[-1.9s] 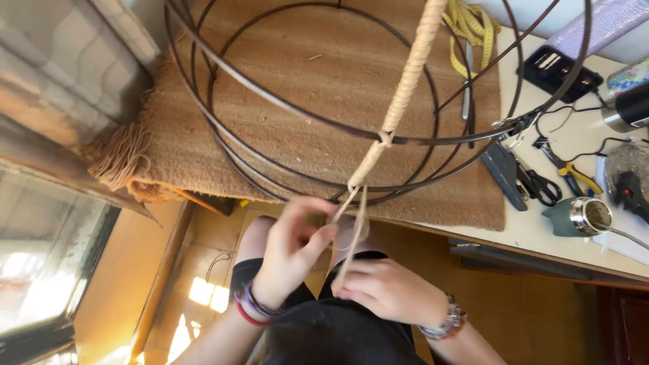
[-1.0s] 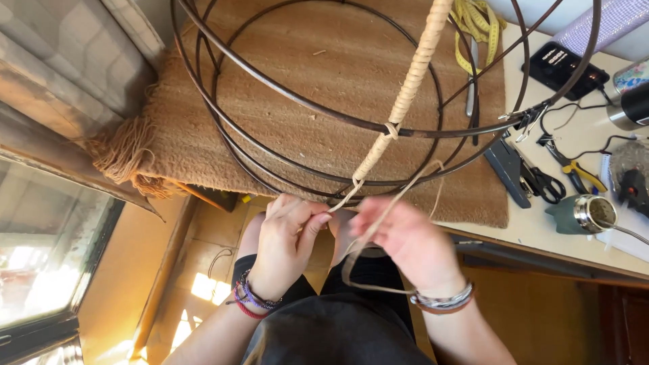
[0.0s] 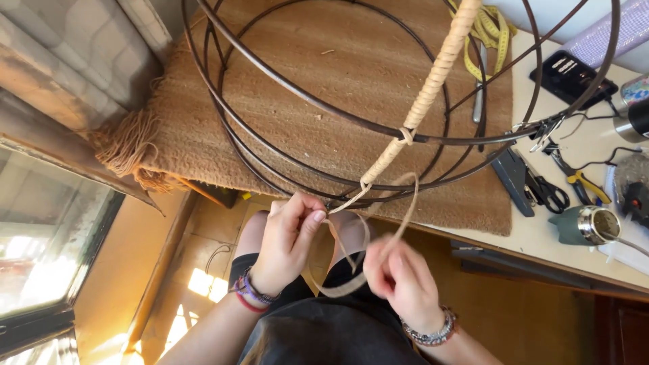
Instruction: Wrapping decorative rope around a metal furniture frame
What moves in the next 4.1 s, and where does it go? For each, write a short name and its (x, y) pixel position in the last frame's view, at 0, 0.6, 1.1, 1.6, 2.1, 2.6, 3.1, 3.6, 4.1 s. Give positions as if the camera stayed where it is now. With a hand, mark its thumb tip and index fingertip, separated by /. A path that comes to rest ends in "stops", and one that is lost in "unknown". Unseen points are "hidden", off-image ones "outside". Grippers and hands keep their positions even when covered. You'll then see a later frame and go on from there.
beige wrapping rope: (360, 253) (361, 221) (303, 264) (370, 157) (359, 201) (377, 218) (341, 203) (366, 211) (400, 198)
left hand: (322, 211)/(320, 219) (327, 226)/(330, 230) (322, 189)/(313, 209) (381, 138)/(372, 140) (375, 230)/(370, 207) (359, 194)/(366, 193) (318, 178)/(314, 183) (340, 198)/(343, 202) (360, 188)/(364, 186)
right hand: (394, 252)/(361, 259) (359, 229)/(353, 229) (388, 187)/(379, 186) (376, 168)/(365, 164) (403, 248)/(389, 253) (412, 209)/(442, 185) (362, 157)/(356, 144) (389, 241)/(372, 240) (488, 207)/(496, 241)

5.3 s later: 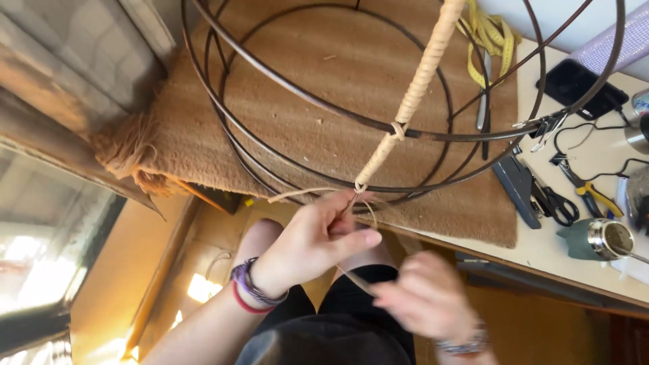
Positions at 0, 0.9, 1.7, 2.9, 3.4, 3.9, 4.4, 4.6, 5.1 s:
beige wrapping rope: (367, 218) (338, 193) (338, 200) (335, 222) (349, 215) (334, 222) (368, 197) (367, 215) (374, 228)
left hand: (376, 238)/(376, 197) (361, 219)/(356, 220) (368, 153)/(363, 152) (364, 155)/(348, 159) (367, 216)/(372, 201) (339, 196)/(343, 190) (351, 153)/(342, 155) (358, 214)/(373, 197) (354, 198)/(344, 198)
right hand: (372, 300)/(373, 288) (342, 182)/(326, 191) (375, 175)/(370, 175) (364, 181)/(350, 162) (353, 291)/(351, 279) (395, 207)/(386, 192) (390, 215)/(381, 222) (351, 279)/(352, 272) (430, 261)/(437, 250)

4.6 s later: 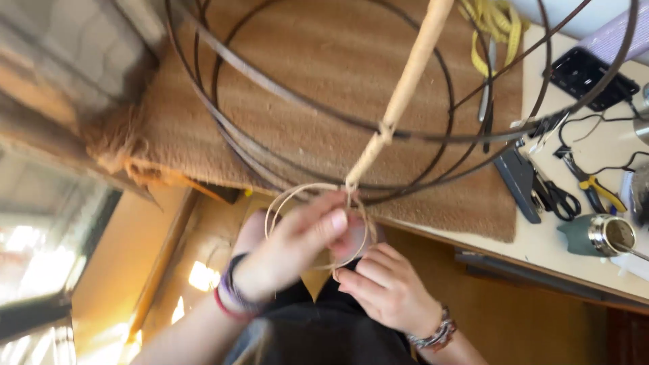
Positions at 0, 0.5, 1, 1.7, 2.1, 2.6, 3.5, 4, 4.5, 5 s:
beige wrapping rope: (355, 218) (364, 229) (327, 241) (346, 248) (319, 209) (336, 197) (383, 229) (320, 206) (330, 224) (360, 223)
left hand: (343, 220)/(361, 200) (342, 200)/(333, 199) (358, 150)/(332, 152) (323, 225)/(312, 213) (315, 213)/(305, 219) (323, 163)/(310, 169) (346, 214)/(332, 199) (309, 198)/(303, 202) (354, 163)/(351, 160) (361, 232)/(358, 201)
right hand: (338, 282)/(340, 275) (422, 261)/(430, 250) (356, 187)/(341, 166) (426, 270)/(419, 266) (384, 295)/(379, 268) (358, 187)/(346, 163) (458, 266)/(455, 286) (358, 189)/(354, 184) (354, 180)/(344, 173) (346, 296)/(357, 293)

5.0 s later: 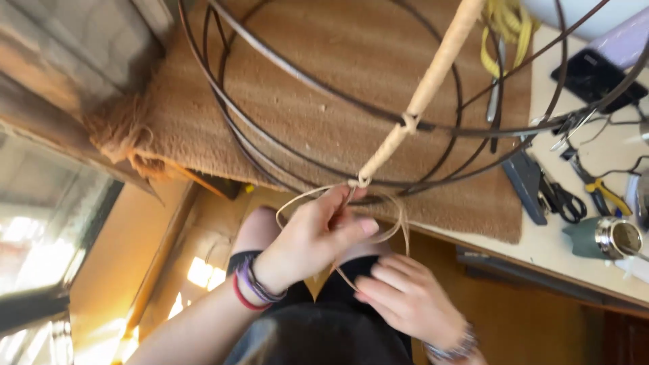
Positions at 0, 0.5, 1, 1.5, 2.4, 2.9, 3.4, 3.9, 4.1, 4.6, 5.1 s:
beige wrapping rope: (370, 218) (297, 217) (351, 241) (384, 234) (361, 202) (509, 88) outside hidden outside outside hidden
round metal wire frame: (380, 86) (380, 86) (380, 86) (380, 86) outside outside outside outside hidden hidden hidden
left hand: (372, 227)/(367, 197) (347, 198)/(337, 199) (379, 161)/(364, 139) (364, 216)/(358, 196) (358, 197)/(331, 208) (495, 55)/(434, 90) outside unknown
right hand: (354, 292)/(365, 289) (388, 277)/(385, 254) (375, 174)/(366, 165) (368, 297)/(373, 296) (382, 140)/(371, 154) outside unknown

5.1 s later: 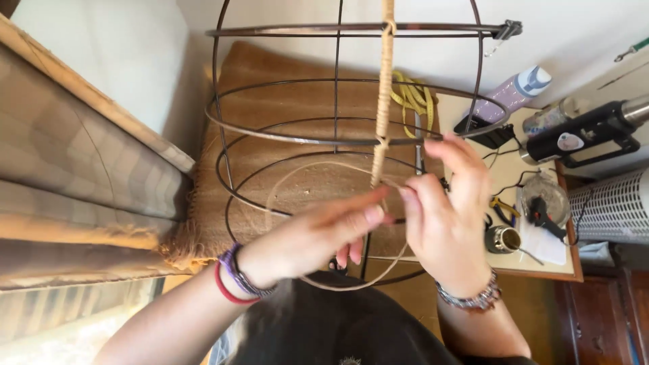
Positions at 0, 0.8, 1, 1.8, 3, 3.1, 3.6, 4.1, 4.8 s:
beige wrapping rope: (370, 182) (386, 219) (380, 208) (396, 178) (376, 224) (378, 221) (386, 180) (408, 197) (339, 214)
round metal wire frame: (350, 112) (406, 91) stops
left hand: (375, 214)/(391, 191) (378, 149)/(380, 175) (387, 163)/(381, 181) (383, 161)/(376, 178) (391, 185)/(373, 198) (389, 183)/(385, 196) (392, 171)/(384, 173) (401, 179)/(431, 214) (377, 178)/(367, 204)
right hand: (407, 183)/(412, 188) (518, 180)/(528, 187) (440, 195)/(427, 181) (447, 191)/(434, 202) (430, 202)/(431, 176) (399, 191)/(396, 191) (401, 179)/(396, 177) (398, 248)/(414, 235) (486, 226)/(506, 209)

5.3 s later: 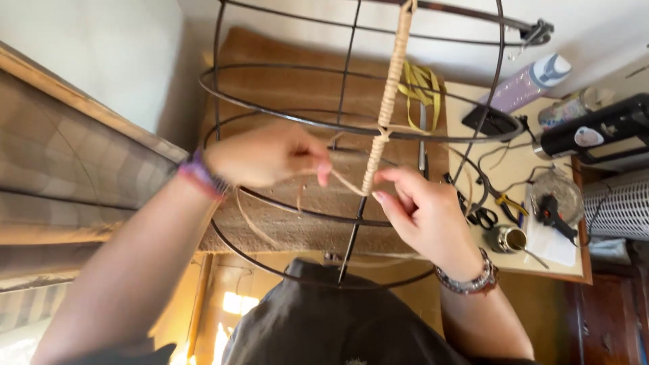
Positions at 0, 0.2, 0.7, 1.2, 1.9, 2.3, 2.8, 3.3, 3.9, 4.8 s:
beige wrapping rope: (347, 185) (356, 195) (374, 221) (383, 217) (341, 212) (387, 205) (382, 271) (371, 275) (358, 184) (404, 247)
left hand: (323, 167)/(326, 184) (367, 171)/(360, 176) (355, 198)/(387, 203) (364, 195)/(366, 224) (374, 184)/(365, 202) (362, 187)/(347, 210) (358, 220)/(391, 219) (376, 240)/(390, 210) (339, 168)/(339, 184) (365, 206)/(411, 233)
right hand: (379, 197)/(375, 182) (370, 197)/(366, 201) (367, 284)/(392, 273) (527, 198)/(543, 246) (381, 209)/(365, 194) (412, 230)/(407, 231) (473, 282)/(479, 291) (470, 225)/(501, 196) (394, 196)/(382, 195) (405, 283)/(422, 269)

